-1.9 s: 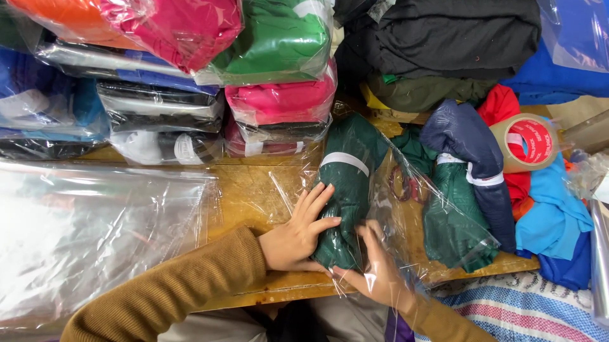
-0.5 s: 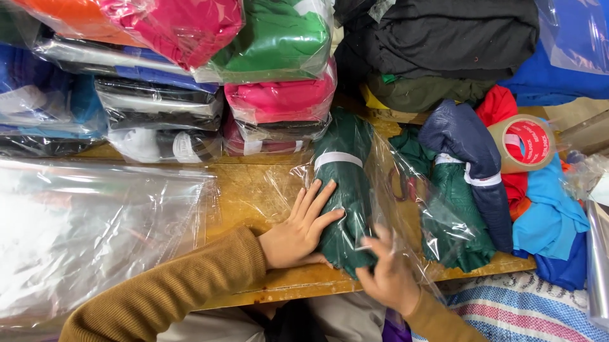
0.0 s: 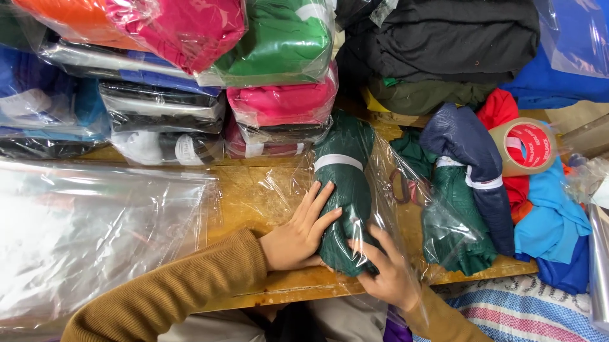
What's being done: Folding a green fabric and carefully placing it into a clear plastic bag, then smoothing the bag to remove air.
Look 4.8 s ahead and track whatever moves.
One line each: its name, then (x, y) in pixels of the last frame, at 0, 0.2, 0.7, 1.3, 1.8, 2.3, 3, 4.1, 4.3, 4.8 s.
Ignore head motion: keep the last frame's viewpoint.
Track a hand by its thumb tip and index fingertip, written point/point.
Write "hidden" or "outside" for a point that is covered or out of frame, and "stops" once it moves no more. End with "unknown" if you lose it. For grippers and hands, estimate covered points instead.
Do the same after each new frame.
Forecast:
dark green fabric roll with white band: (344, 192) (345, 192) (346, 190) (340, 186) (336, 185) (356, 207) (352, 202) (348, 198) (347, 195) (344, 193)
clear plastic bag: (378, 213) (377, 214) (377, 212) (371, 214) (369, 214) (380, 241) (381, 238) (379, 237) stops
left hand: (337, 262)/(341, 209) (338, 259)/(340, 209) (335, 263)/(342, 211) (336, 275)/(345, 208) (338, 268)/(343, 209) (323, 299)/(353, 252) (332, 289)/(351, 243) (332, 284)/(343, 237) (335, 276)/(343, 234) (334, 278)/(349, 246)
right hand: (361, 266)/(352, 244) (339, 277)/(351, 241) (349, 262)/(367, 234) (328, 260)/(340, 216) (324, 255)/(330, 221) (324, 276)/(330, 248) (339, 264)/(344, 244) (324, 281)/(332, 251) (328, 267)/(334, 248) (343, 244)/(331, 234)

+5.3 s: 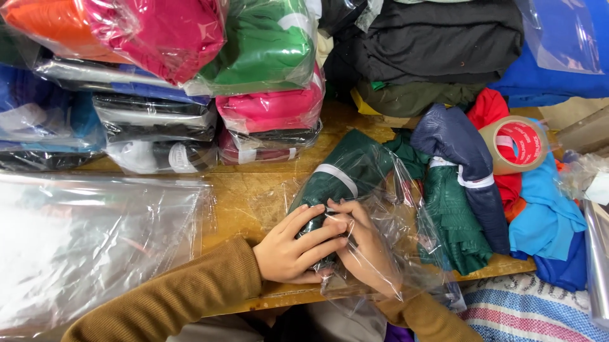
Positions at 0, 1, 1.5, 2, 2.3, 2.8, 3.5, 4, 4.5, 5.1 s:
left hand: (333, 273)/(344, 239) (320, 280)/(336, 250) (322, 279)/(338, 256) (325, 282)/(341, 264) (323, 286)/(343, 258) (326, 283)/(344, 254) (322, 292)/(345, 258) (317, 301)/(334, 251) (293, 277)/(286, 244) (296, 249)/(291, 233)
right hand: (334, 232)/(325, 225) (330, 253)/(323, 237) (327, 253)/(321, 224) (315, 271)/(323, 227) (315, 261)/(319, 225) (322, 249)/(337, 216) (317, 272)/(323, 230) (331, 260)/(332, 251) (342, 250)/(349, 242) (327, 251)/(329, 242)

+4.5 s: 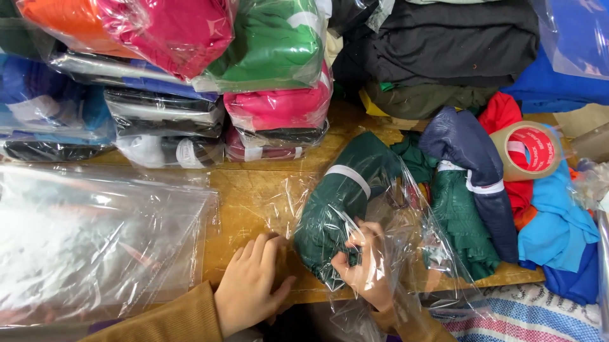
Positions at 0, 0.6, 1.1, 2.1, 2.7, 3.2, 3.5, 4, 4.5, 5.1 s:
dark green fabric roll with white band: (342, 199) (340, 198) (338, 195) (338, 191) (338, 189) (341, 186) (343, 181) (340, 180) (335, 188) (333, 193)
clear plastic bag: (379, 237) (377, 236) (374, 234) (374, 230) (372, 227) (375, 224) (377, 222) (374, 222) (366, 223) (357, 234)
left hand: (294, 277)/(288, 243) (298, 248)/(293, 232) (301, 254)/(290, 230) (295, 243)/(290, 250) (298, 246)/(295, 250) (324, 282)/(349, 244) (332, 278)/(357, 241) (337, 270)/(361, 239) (281, 230)/(274, 222) (309, 213)/(314, 201)
right hand: (345, 252)/(351, 244) (330, 252)/(331, 243) (312, 269)/(327, 237) (333, 256)/(335, 229) (325, 245)/(331, 231) (329, 244)/(333, 230) (334, 235)/(334, 229) (352, 219)/(343, 212) (339, 240)/(334, 229) (330, 246)/(338, 235)

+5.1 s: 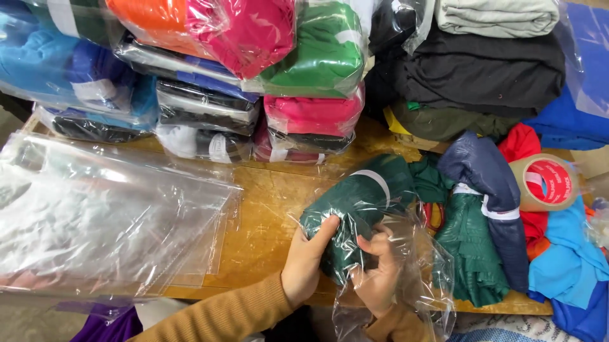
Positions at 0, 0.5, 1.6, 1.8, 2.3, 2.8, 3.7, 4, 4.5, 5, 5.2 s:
dark green fabric roll with white band: (358, 203) (352, 198) (348, 199) (347, 197) (345, 194) (350, 199) (351, 197) (347, 193) stops
left hand: (334, 218)/(338, 208) (317, 211)/(329, 211) (321, 215)/(324, 207) (323, 218)/(325, 209) (319, 216)/(324, 217) (327, 225)/(326, 214) (327, 222)/(326, 214) (325, 220)/(327, 210) (315, 217)/(330, 216) (273, 229)/(265, 184) (279, 243)/(303, 176)
right hand: (348, 255)/(357, 244) (336, 244)/(340, 231) (334, 242)/(335, 226) (335, 238)/(330, 224) (327, 225)/(326, 225) (335, 244)/(337, 240) (339, 253)/(338, 231) (331, 236)/(331, 225) (327, 232)/(321, 216) (315, 243)/(323, 217) (313, 242)/(323, 217)

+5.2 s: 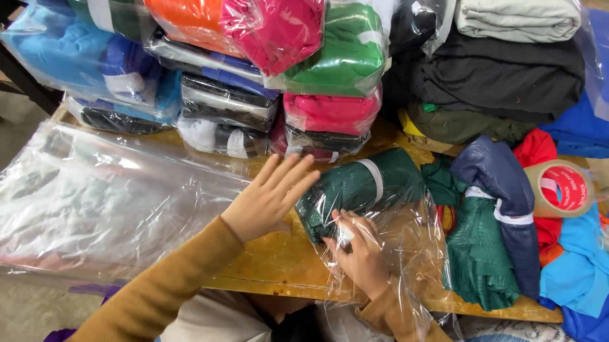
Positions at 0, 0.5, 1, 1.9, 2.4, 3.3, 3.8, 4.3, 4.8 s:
dark green fabric roll with white band: (358, 190) (364, 189) (365, 185) (363, 182) (363, 184) (365, 185) (358, 195) (349, 217) (437, 184)
clear plastic bag: (377, 238) (383, 235) (385, 234) (387, 230) (391, 236) (399, 231) (407, 227) (402, 232) (488, 211)
left hand: (290, 237)/(316, 171) (310, 242)/(346, 196) (320, 244)/(349, 193) (315, 239)/(339, 180) (314, 242)/(339, 183) (321, 241)/(346, 187) (340, 263)/(352, 211) (363, 174)/(337, 181) (412, 230)/(399, 146)
right hand: (324, 237)/(335, 212) (327, 236)/(334, 218) (331, 229)/(331, 215) (339, 223)/(334, 211) (334, 219)/(332, 207) (345, 226)/(335, 216) (393, 210)/(392, 194) (385, 174)/(398, 165) (458, 222)/(512, 177)

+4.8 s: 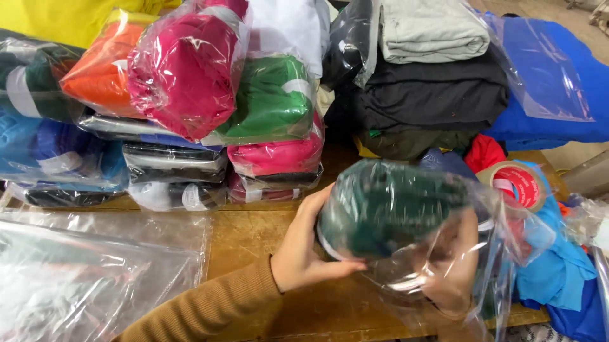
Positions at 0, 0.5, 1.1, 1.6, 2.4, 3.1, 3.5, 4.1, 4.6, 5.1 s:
dark green fabric roll with white band: (383, 215) (360, 220) (341, 224) (308, 215) (308, 237) (325, 241) (339, 244) (343, 241) (340, 241) (345, 240)
clear plastic bag: (433, 236) (404, 248) (392, 251) (372, 231) (379, 252) (382, 256) (390, 261) (393, 259) (387, 255) (387, 255)
left hand: (361, 270)/(335, 188) (337, 281)/(317, 188) (331, 272)/(306, 202) (316, 264)/(289, 207) (317, 282)/(318, 252) (307, 305)/(302, 201) (310, 299)/(304, 199) (319, 281)/(304, 204) (310, 278)/(301, 195) (309, 231)/(301, 218)
right hand: (416, 246)/(453, 195) (372, 258)/(385, 246) (339, 277)/(368, 226) (340, 274)/(351, 230) (360, 263)/(355, 242) (330, 290)/(335, 259) (345, 259)/(346, 228) (354, 244)/(370, 217) (356, 252)/(368, 212) (371, 244)/(371, 236)

